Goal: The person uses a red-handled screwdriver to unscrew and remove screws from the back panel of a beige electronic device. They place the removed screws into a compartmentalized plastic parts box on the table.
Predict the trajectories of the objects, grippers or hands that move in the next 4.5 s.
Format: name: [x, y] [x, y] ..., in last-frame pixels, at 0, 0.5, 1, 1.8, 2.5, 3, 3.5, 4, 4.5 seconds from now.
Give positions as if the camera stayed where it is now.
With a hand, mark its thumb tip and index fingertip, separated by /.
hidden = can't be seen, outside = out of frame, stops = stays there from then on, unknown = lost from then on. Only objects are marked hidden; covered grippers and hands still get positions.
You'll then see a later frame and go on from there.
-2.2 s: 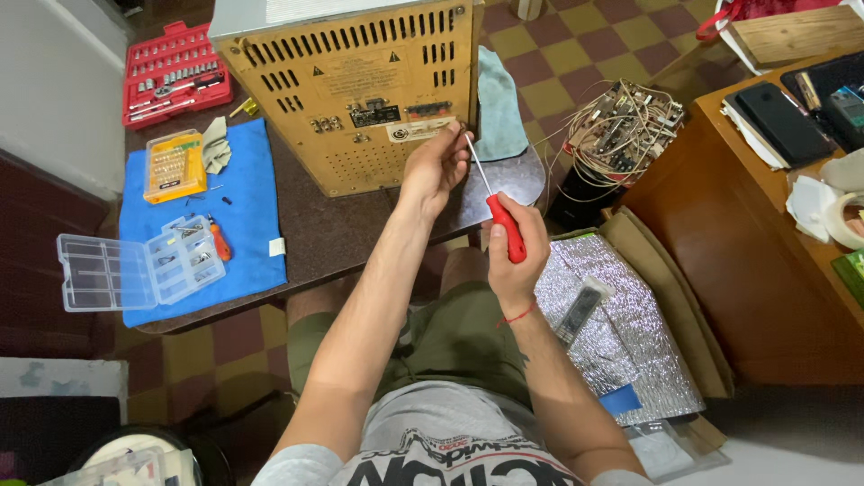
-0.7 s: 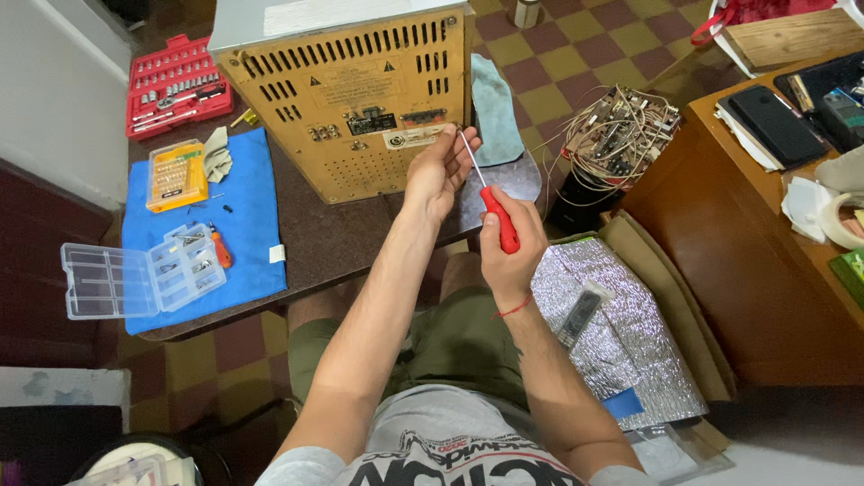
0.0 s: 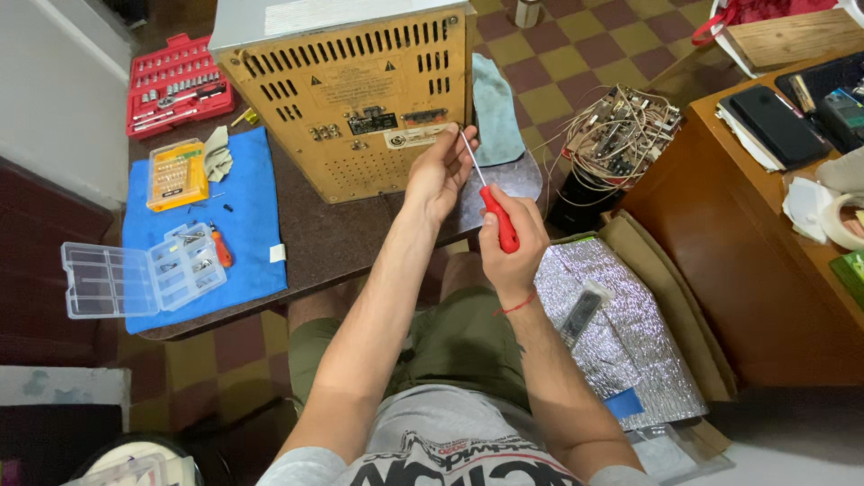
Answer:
right hand: [491, 210]/[491, 186] [493, 207]/[493, 186] [483, 213]/[492, 194] [485, 205]/[487, 190] [487, 205]/[495, 193] [493, 197]/[487, 201] [475, 212]/[497, 191] [491, 200]/[475, 211] [481, 205]/[487, 200]

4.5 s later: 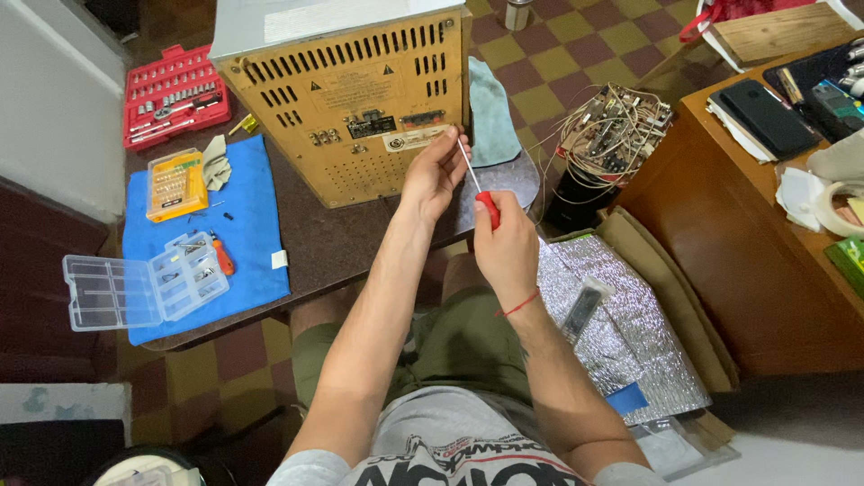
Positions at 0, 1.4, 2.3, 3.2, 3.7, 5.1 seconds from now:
red-handled screwdriver: [485, 200] [492, 195] [498, 223] [485, 236] [486, 231] [477, 198]
left hand: [454, 129]/[460, 128] [455, 124]/[462, 126] [436, 183]/[445, 181] [436, 187]/[449, 182] [429, 184]/[438, 182] [439, 193]/[443, 186]
right hand: [480, 204]/[485, 199] [498, 192]/[483, 168] [498, 230]/[490, 207] [481, 241]/[476, 224] [481, 239]/[479, 221] [460, 196]/[462, 192]

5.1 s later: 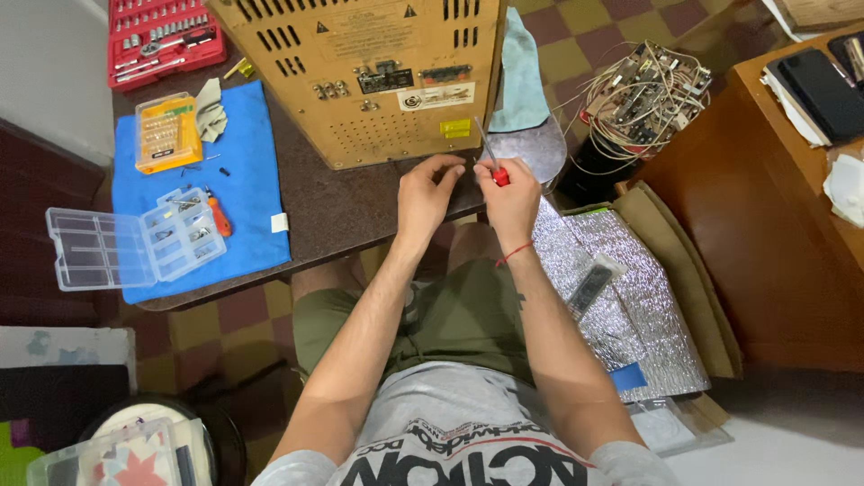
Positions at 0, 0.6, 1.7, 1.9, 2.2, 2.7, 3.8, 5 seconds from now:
red-handled screwdriver: [498, 173] [498, 176] [522, 192] [522, 197] [513, 200] [499, 203] [491, 201] [490, 202]
left hand: [458, 167]/[462, 159] [474, 168]/[474, 160] [473, 151]/[470, 147] [472, 147]/[458, 154] [467, 150]/[456, 156] [477, 166]/[476, 170] [488, 163]/[489, 177] [487, 165]/[484, 181]
right hand: [479, 170]/[482, 165] [481, 173]/[480, 164] [518, 195]/[509, 176] [517, 200]/[507, 184] [511, 208]/[503, 191] [495, 205]/[493, 180] [487, 216]/[495, 206] [491, 209]/[497, 205]

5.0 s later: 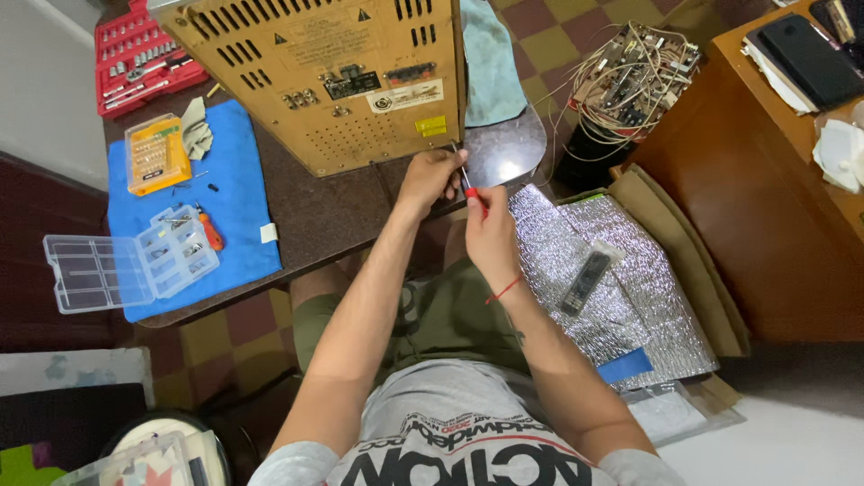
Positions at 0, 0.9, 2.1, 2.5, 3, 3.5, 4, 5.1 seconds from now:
red-handled screwdriver: [471, 193] [469, 194] [485, 196] [490, 193] [489, 186] [495, 183] stops
left hand: [466, 157]/[465, 173] [466, 160]/[466, 171] [453, 141]/[452, 149] [451, 144]/[452, 147] [447, 149]/[449, 150] [444, 141]/[453, 150] [439, 148]/[447, 141] [437, 145]/[449, 138]
right hand: [472, 201]/[479, 196] [473, 189]/[472, 192] [492, 201]/[487, 195] [495, 199]/[492, 193] [489, 194]/[488, 187] [494, 190]/[493, 181] [505, 192]/[504, 183] [498, 187]/[498, 175]

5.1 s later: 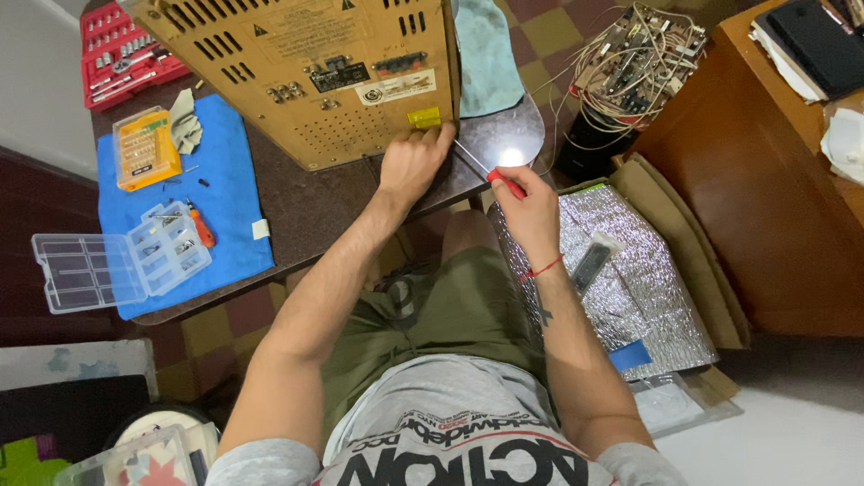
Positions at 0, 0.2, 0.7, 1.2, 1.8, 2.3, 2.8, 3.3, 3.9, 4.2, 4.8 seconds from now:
left hand: [432, 140]/[443, 133] [433, 145]/[433, 142] [438, 144]/[441, 138] [435, 143]/[441, 136] [435, 146]/[437, 138] [436, 144]/[447, 138] [441, 146]/[454, 135] [448, 145]/[453, 137] [450, 142]/[452, 137] [450, 139]/[450, 135] [447, 157]/[451, 145]

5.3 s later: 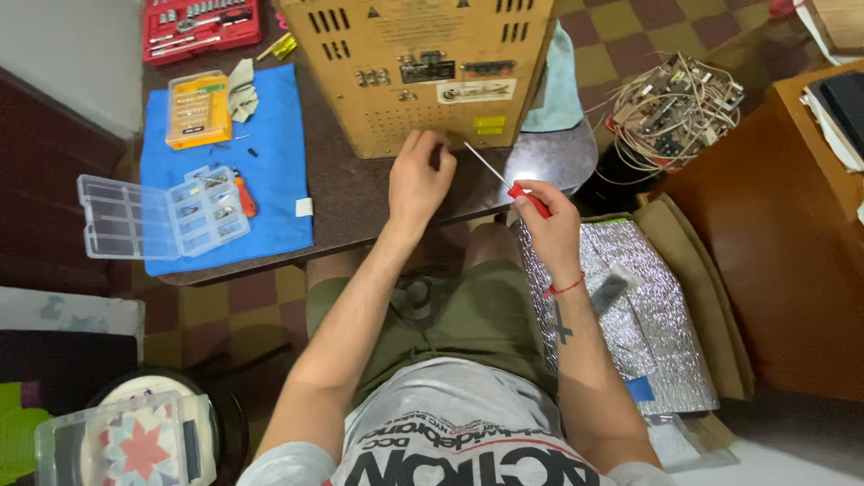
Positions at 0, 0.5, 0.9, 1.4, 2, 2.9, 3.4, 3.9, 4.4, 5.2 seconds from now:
red-handled screwdriver: [516, 192] [463, 192] [393, 182] [289, 187] [218, 166] [179, 146] [194, 155] [207, 160] [202, 160] [218, 132]
left hand: [443, 151]/[445, 148] [389, 165]/[396, 157] [329, 197]/[325, 180] [258, 214]/[254, 212] [173, 258]/[177, 252] [205, 260]/[207, 247] [215, 262]/[213, 256] [224, 270]/[223, 261] [233, 269]/[225, 261] [216, 204]/[202, 196]
right hand: [518, 201]/[513, 184] [471, 196]/[462, 180] [396, 193]/[387, 167] [299, 204]/[277, 182] [236, 186]/[214, 148] [175, 141]/[200, 115] [186, 150]/[210, 122] [205, 157]/[216, 125] [201, 161]/[210, 126] [213, 111]/[220, 92]

